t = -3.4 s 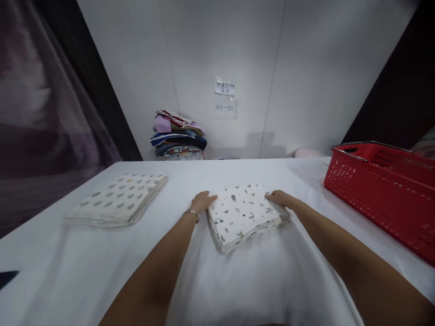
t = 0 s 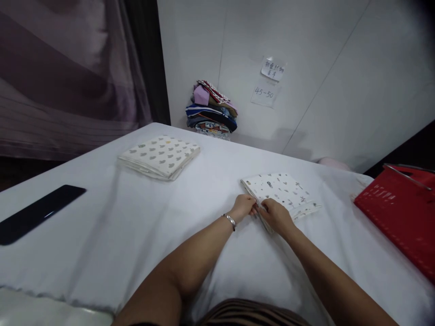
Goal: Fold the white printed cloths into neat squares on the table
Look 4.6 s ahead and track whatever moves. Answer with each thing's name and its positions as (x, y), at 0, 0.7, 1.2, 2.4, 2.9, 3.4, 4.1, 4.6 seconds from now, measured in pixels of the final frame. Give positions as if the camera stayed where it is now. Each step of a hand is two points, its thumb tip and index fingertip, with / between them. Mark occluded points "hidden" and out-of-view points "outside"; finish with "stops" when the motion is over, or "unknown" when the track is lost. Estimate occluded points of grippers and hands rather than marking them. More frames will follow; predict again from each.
right hand: (259, 208)/(262, 210) (265, 205)/(265, 208) (259, 208)/(261, 208) (266, 202)/(264, 201) (269, 200)/(265, 199) (270, 200)/(268, 201) (264, 206)/(260, 207) (287, 199)/(286, 193)

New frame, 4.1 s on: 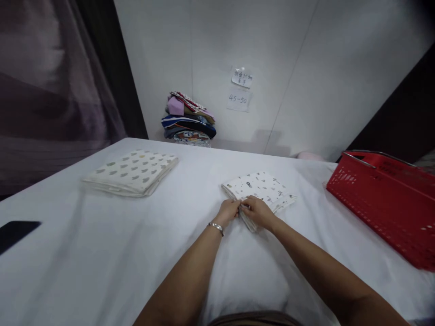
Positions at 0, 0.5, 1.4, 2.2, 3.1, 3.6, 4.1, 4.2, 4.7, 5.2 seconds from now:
left hand: (241, 201)/(239, 208) (241, 204)/(239, 210) (241, 203)/(240, 210) (244, 206)/(241, 211) (235, 188)/(234, 195) unknown
right hand: (244, 207)/(241, 208) (267, 196)/(267, 190) (257, 219)/(253, 217) (256, 228)/(250, 220) (253, 230)/(244, 218) (253, 230)/(245, 217) (253, 230)/(244, 216) (253, 230)/(244, 216) (253, 229)/(244, 215) (265, 218)/(262, 201)

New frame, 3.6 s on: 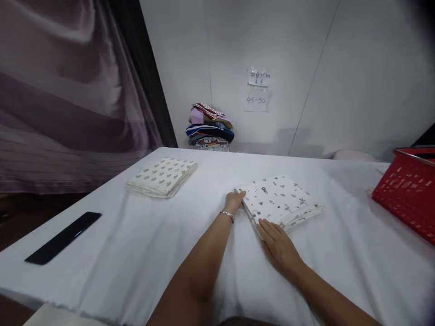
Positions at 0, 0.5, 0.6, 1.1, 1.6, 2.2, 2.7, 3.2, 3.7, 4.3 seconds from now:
right hand: (265, 240)/(255, 225) (265, 239)/(255, 223) (265, 239)/(255, 223) (264, 239)/(255, 222) (278, 228)/(276, 209) (311, 201)/(307, 197) (311, 204)/(318, 209) (323, 219)/(318, 213) (306, 232)/(301, 216) (297, 235)/(288, 219)

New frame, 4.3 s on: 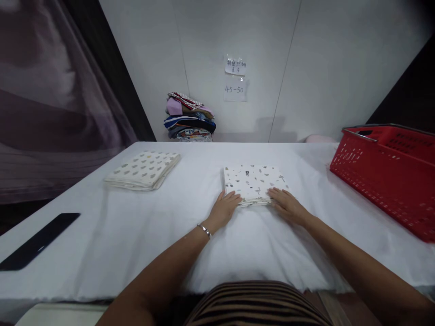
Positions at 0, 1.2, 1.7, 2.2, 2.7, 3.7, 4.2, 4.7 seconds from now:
left hand: (234, 205)/(243, 201) (242, 196)/(240, 189) (223, 188)/(223, 190) (233, 196)/(226, 201) (226, 200)/(226, 203) (227, 201)/(225, 202) (227, 201)/(224, 201) (226, 200)/(223, 198)
right hand: (272, 204)/(265, 193) (264, 178)/(263, 172) (265, 180)/(265, 175) (249, 188)/(245, 185) (240, 203)/(235, 197) (226, 181)/(223, 176) (228, 177)/(227, 171) unknown

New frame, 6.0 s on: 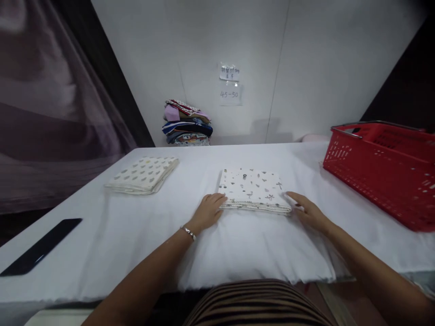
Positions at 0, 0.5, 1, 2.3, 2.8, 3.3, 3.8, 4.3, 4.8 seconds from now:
white cloth with small mixed prints: (253, 188) (252, 188) (252, 188) (249, 189) (250, 188) (250, 188) (254, 179) (247, 205) (246, 204)
left hand: (221, 210)/(228, 199) (217, 204)/(231, 198) (217, 206)/(231, 198) (218, 204)/(228, 198) (218, 204)/(228, 197) (218, 199)/(230, 192) (213, 170)/(215, 150) (217, 178)/(218, 178) (219, 179)/(216, 178)
right hand: (293, 208)/(286, 193) (292, 214)/(278, 203) (290, 215)/(277, 204) (286, 210)/(272, 198) (285, 209)/(271, 197) (286, 202)/(273, 192) (299, 168)/(299, 146) (267, 177)/(267, 170) (263, 177)/(264, 173)

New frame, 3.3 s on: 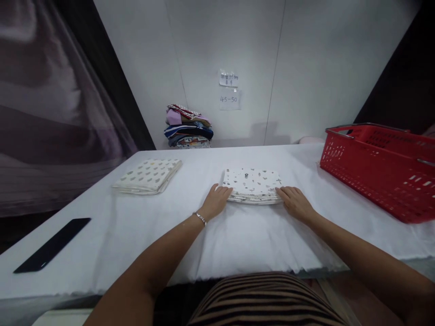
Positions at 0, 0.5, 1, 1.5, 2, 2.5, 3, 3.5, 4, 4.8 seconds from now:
white cloth with small mixed prints: (253, 185) (258, 174) (249, 202) (249, 201) (246, 200) (246, 200) (248, 200) (258, 189) (256, 189) (254, 189)
left hand: (223, 197)/(233, 190) (218, 168)/(220, 150) (221, 177)/(221, 178) (222, 179)/(218, 178) (233, 188)/(229, 179) (234, 188)/(229, 179) (220, 178)/(222, 184) (226, 191)/(226, 193) (230, 193)/(228, 196) (225, 197)/(228, 198)
right hand: (286, 199)/(274, 189) (298, 165)/(296, 145) (268, 176)/(268, 169) (263, 176)/(264, 172) (247, 191)/(245, 179) (255, 181)/(257, 174) (277, 198)/(282, 190) (275, 167)/(278, 158) (259, 196)/(257, 189) (231, 198)/(233, 200)

